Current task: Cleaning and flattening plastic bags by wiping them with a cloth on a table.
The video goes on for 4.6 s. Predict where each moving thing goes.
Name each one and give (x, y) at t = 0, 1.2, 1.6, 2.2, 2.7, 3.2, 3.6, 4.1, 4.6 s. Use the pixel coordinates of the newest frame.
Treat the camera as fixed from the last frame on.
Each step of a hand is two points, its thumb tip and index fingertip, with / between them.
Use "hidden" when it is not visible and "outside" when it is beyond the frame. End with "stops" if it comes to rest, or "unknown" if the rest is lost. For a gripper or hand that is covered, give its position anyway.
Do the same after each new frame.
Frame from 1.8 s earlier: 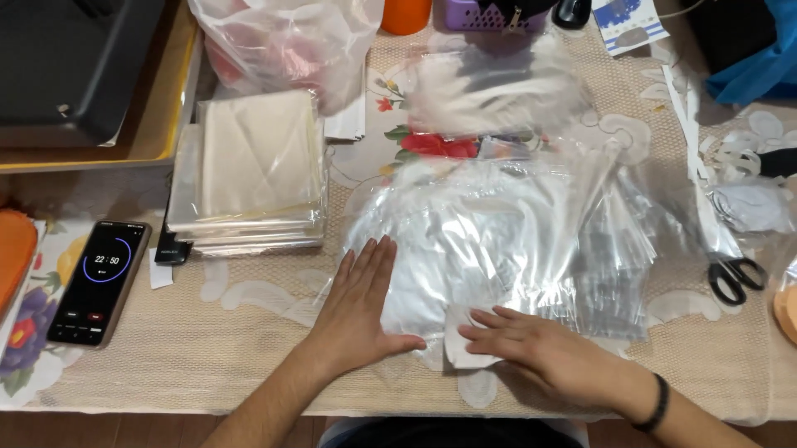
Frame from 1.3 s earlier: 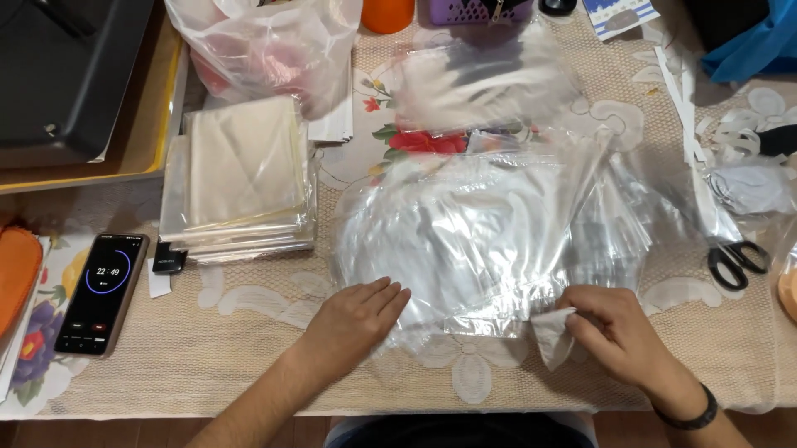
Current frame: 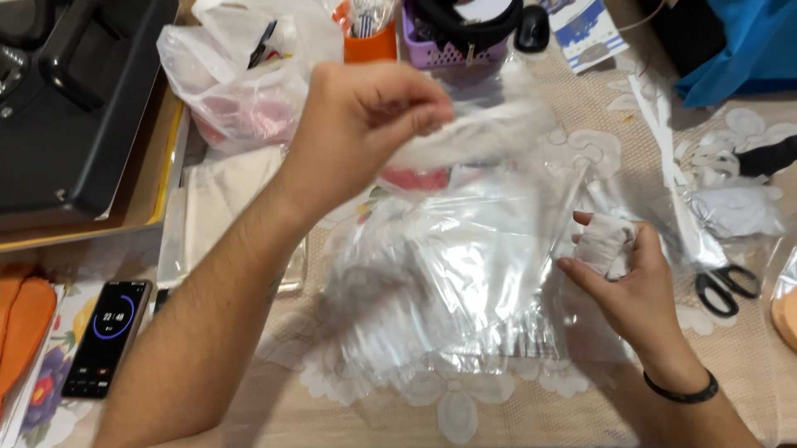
white wiping cloth: (604, 244) (569, 98) (410, 129) (403, 117) (559, 66) (566, 99) (591, 192) (484, 353) (363, 345)
clear plastic bag: (498, 174) (467, 121) stops
left hand: (454, 114)/(452, 112) (395, 97)/(388, 85) (425, 152)/(416, 127) (426, 158)/(418, 141) (428, 149)/(413, 117) (430, 151)/(415, 119) (427, 126)/(420, 121) (420, 376)/(422, 359) (389, 403)/(390, 383)
right hand: (563, 263)/(598, 231) (544, 74)/(583, 86) (425, 138)/(417, 119) (407, 135)/(395, 109) (551, 79)/(565, 63) (560, 108)/(562, 118) (640, 176)/(580, 164) (487, 368)/(493, 378) (376, 382)/(356, 336)

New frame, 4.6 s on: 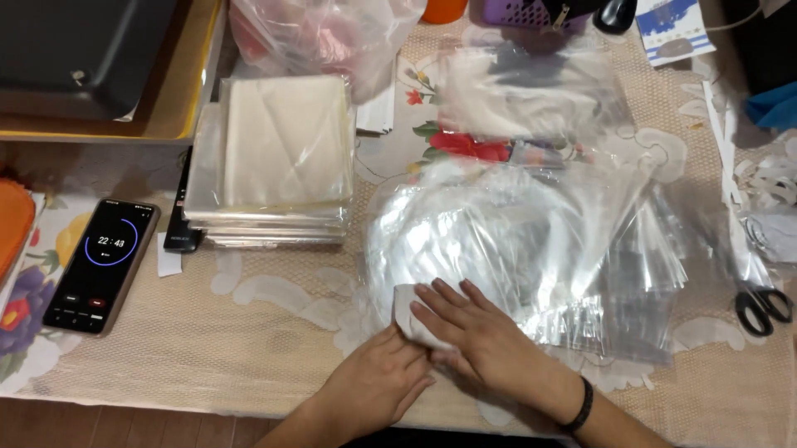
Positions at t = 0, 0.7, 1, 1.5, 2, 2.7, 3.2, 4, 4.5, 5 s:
white wiping cloth: (418, 316) (518, 211) (443, 261) (489, 358) (573, 252) (618, 192) (682, 184) (720, 185) (729, 187) (531, 95)
clear plastic bag: (473, 255) (473, 255) (473, 255) (473, 255) (473, 255) (473, 255) (507, 261) (609, 148) (544, 100) (541, 96)
left hand: (437, 380)/(437, 359) (389, 314)/(404, 267) (416, 282)/(424, 244) (435, 321)/(441, 256) (437, 343)/(447, 264) (430, 360)/(448, 305) (421, 337)/(447, 325) (559, 64)/(560, 57) (474, 70)/(467, 62) (499, 123)/(491, 82)
right hand: (431, 358)/(411, 306) (510, 249)/(510, 197) (442, 302)/(434, 255) (496, 378)/(478, 316) (562, 271)/(573, 244) (610, 202)/(615, 174) (674, 200)/(663, 169) (713, 204)/(680, 194) (714, 188)/(690, 178) (524, 102)/(528, 68)

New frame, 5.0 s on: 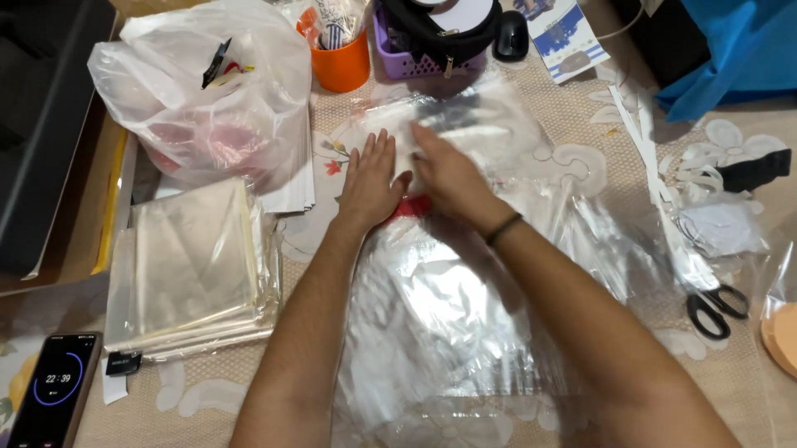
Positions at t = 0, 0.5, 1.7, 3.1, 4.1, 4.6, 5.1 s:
white wiping cloth: (421, 149) (517, 90) (423, 153) (372, 357) (552, 198) (487, 283) (419, 373)
left hand: (409, 174)/(394, 138) (409, 173)/(393, 143) (406, 170)/(390, 141) (367, 419)/(340, 353) (349, 419)/(333, 362) (497, 300)/(491, 283) (482, 311)/(467, 276)
right hand: (415, 158)/(413, 125) (497, 109)/(511, 88) (413, 181)/(405, 162) (372, 403)/(358, 346) (563, 207)/(541, 194) (375, 335)/(368, 301) outside

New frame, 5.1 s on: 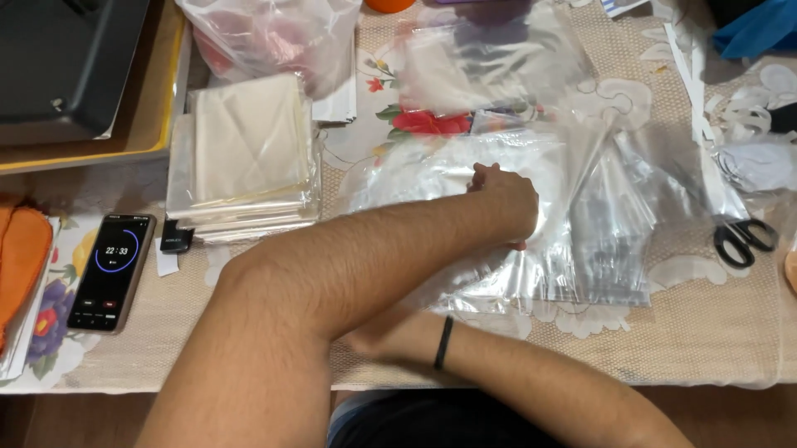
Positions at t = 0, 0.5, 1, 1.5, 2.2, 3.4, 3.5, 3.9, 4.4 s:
white wiping cloth: (461, 276) (385, 355) (557, 185) (507, 205) (500, 209) (505, 215) (508, 213) (536, 204) (616, 188)
clear plastic bag: (448, 236) (448, 236) (448, 236) (451, 244) (450, 236) (452, 231) (453, 224) (470, 185) (527, 134)
left hand: (518, 240)/(505, 208) (515, 248)/(506, 214) (397, 336)/(407, 289) (388, 301)/(394, 296) (390, 272)/(378, 267) (410, 209)/(411, 202) (402, 189)/(409, 185) (423, 118)/(431, 109) (445, 36)/(437, 12)
right hand: (328, 337)/(345, 339) (405, 389)/(373, 346) (567, 190)/(574, 227) (519, 194)/(528, 224) (513, 196)/(508, 220) (496, 253)/(494, 222) (500, 246)/(501, 220) (528, 220)/(532, 215) (643, 182)/(642, 178)

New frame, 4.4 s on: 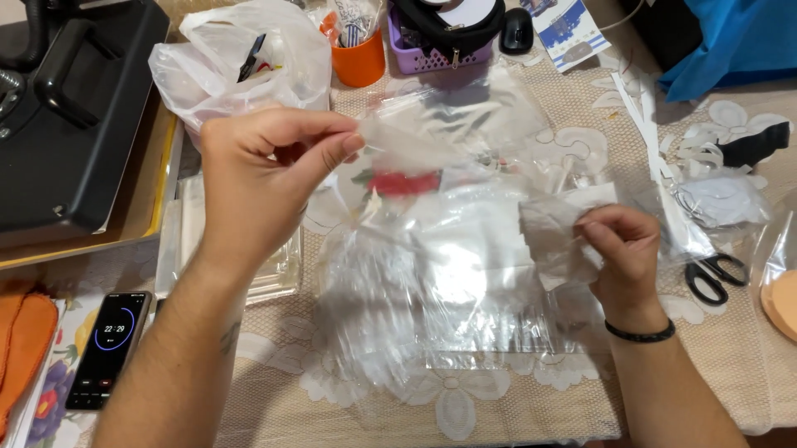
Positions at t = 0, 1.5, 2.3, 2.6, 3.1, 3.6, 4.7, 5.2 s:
white wiping cloth: (563, 234) (395, 108) (406, 126) (506, 80) (469, 136) (623, 151) (485, 243) (404, 250)
clear plastic bag: (461, 199) (455, 124) stops
left hand: (362, 138)/(353, 121) (407, 150)/(404, 120) (410, 145)/(406, 119) (414, 146)/(403, 120) (415, 143)/(403, 118) (412, 138)/(396, 105) (376, 356)/(372, 305) (389, 390)/(398, 341)
right hand: (586, 227)/(585, 224) (409, 124)/(390, 104) (411, 143)/(398, 122) (510, 108)/(500, 89) (470, 171)/(459, 137) (648, 150)/(630, 134) (506, 275)/(475, 255) (427, 275)/(394, 243)

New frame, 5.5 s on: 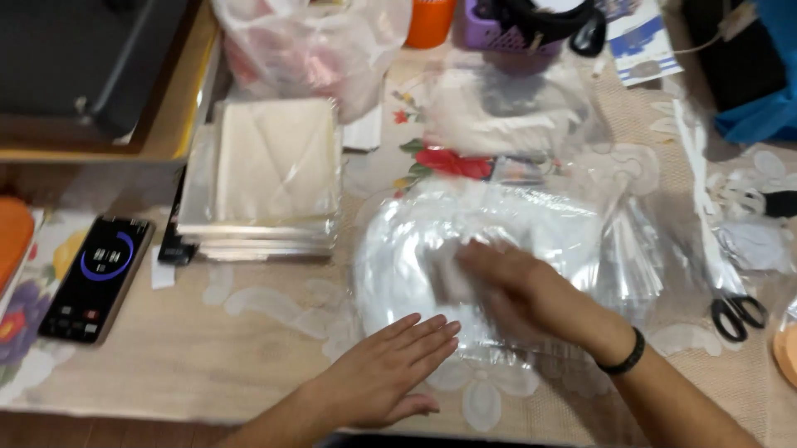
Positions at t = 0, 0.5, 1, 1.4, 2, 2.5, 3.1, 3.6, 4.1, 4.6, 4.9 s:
white wiping cloth: (451, 269) (405, 182) (457, 193) (411, 299) (532, 345) (619, 311) (624, 335) (588, 275) (645, 199) (704, 275) (686, 313)
clear plastic bag: (467, 271) (467, 271) (467, 271) (467, 271) (467, 271) (479, 256) (526, 261) (508, 254) (517, 193) (539, 232) (543, 315)
left hand: (440, 410)/(456, 342) (438, 427)/(458, 341) (412, 373)/(440, 297) (393, 287)/(407, 249) (397, 267)/(400, 220) (377, 230)/(386, 226) (457, 206)/(458, 197) (481, 183)/(487, 163) (441, 106)/(442, 91) (446, 134)/(455, 117) (412, 191)/(555, 230)
right hand: (479, 256)/(449, 256) (426, 204)/(400, 170) (504, 213)/(467, 168) (442, 328)/(409, 290) (601, 385)/(524, 340) (650, 347)/(627, 297) (665, 337)/(628, 319) (567, 272)/(556, 241) (627, 165)/(617, 174) (689, 236)/(668, 230) (649, 276)/(624, 278)

